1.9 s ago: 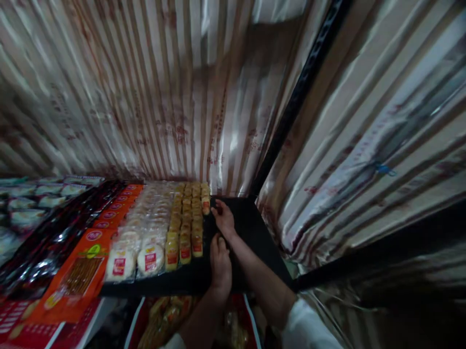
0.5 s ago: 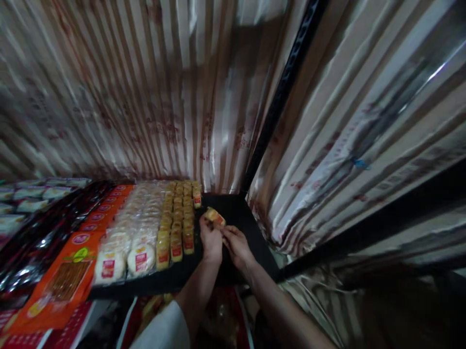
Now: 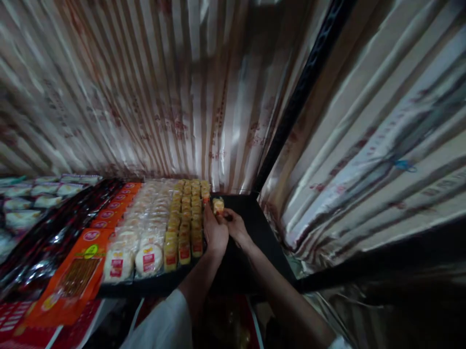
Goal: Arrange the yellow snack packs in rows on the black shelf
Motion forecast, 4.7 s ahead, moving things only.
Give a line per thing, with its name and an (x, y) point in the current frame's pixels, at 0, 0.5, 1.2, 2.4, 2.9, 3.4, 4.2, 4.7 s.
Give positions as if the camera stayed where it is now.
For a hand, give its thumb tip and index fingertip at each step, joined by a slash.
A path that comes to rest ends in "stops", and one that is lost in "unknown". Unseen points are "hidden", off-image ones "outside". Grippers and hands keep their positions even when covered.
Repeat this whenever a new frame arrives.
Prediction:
yellow snack pack with red label: (218, 206) (207, 202) stops
yellow snack pack with red label: hidden hidden hidden hidden hidden (221, 343) (227, 260) (208, 209)
left hand: (220, 217)/(212, 203) (218, 216)/(211, 208) (214, 216)/(212, 208) (225, 321)/(232, 320) unknown
right hand: (217, 216)/(218, 213) (207, 210)/(208, 208) (212, 212)/(210, 210) (231, 329)/(226, 314) unknown

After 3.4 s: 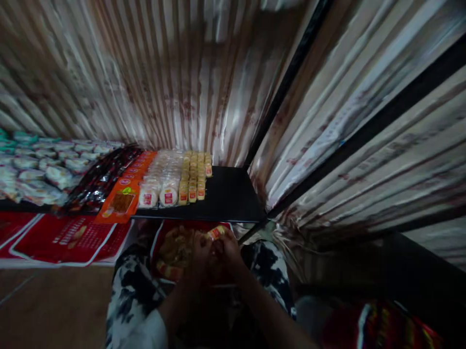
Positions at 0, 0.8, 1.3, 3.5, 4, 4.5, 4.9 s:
yellow snack pack with red label: (216, 233) (222, 197) (210, 174) stops
yellow snack pack with red label: hidden hidden hidden hidden hidden (223, 218) (224, 192)
left hand: (210, 239)/(209, 235) (220, 198)/(216, 188) (217, 180)/(213, 176) unknown
right hand: (218, 233)/(219, 229) (226, 197)/(225, 193) (214, 174)/(213, 173) (226, 240)/(220, 237) (227, 237)/(223, 234) (224, 221)/(222, 216) (224, 195)/(225, 194)

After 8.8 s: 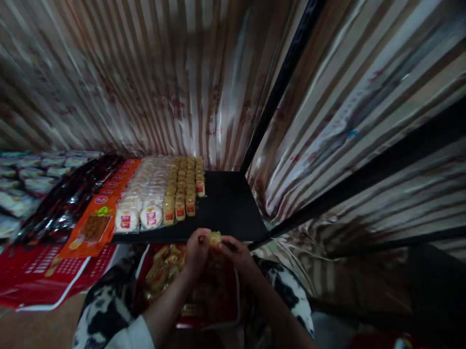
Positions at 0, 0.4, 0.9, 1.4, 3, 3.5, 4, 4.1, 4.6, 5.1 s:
yellow snack pack with red label: (215, 238) (213, 217) (204, 188) (203, 187) (200, 190) stops
yellow snack pack with red label: hidden hidden hidden hidden hidden hidden hidden hidden (208, 233) (206, 198)
left hand: (207, 234)/(210, 231) (206, 217)/(206, 208) (209, 207)/(206, 200) (206, 203)/(202, 196) (199, 259)/(203, 255) unknown
right hand: (218, 243)/(215, 241) (215, 221)/(214, 215) (206, 195)/(207, 189) (205, 194)/(205, 187) (210, 254)/(205, 250) unknown

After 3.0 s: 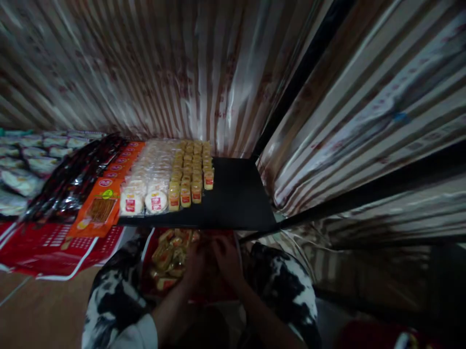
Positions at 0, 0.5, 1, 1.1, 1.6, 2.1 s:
yellow snack pack with red label: hidden hidden hidden hidden (215, 223) (214, 186)

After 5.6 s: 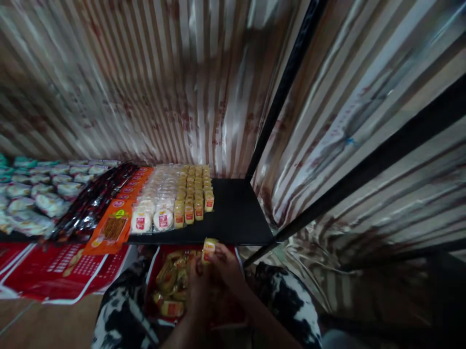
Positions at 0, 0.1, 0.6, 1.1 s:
yellow snack pack with red label: (208, 250) (212, 236) (211, 207) (208, 206)
left hand: (206, 260)/(203, 255) (208, 251)/(207, 243) (210, 219)/(211, 214) (209, 219)/(210, 212)
right hand: (209, 252)/(208, 247) (213, 239)/(213, 231) (213, 210)/(213, 204) (211, 210)/(211, 202)

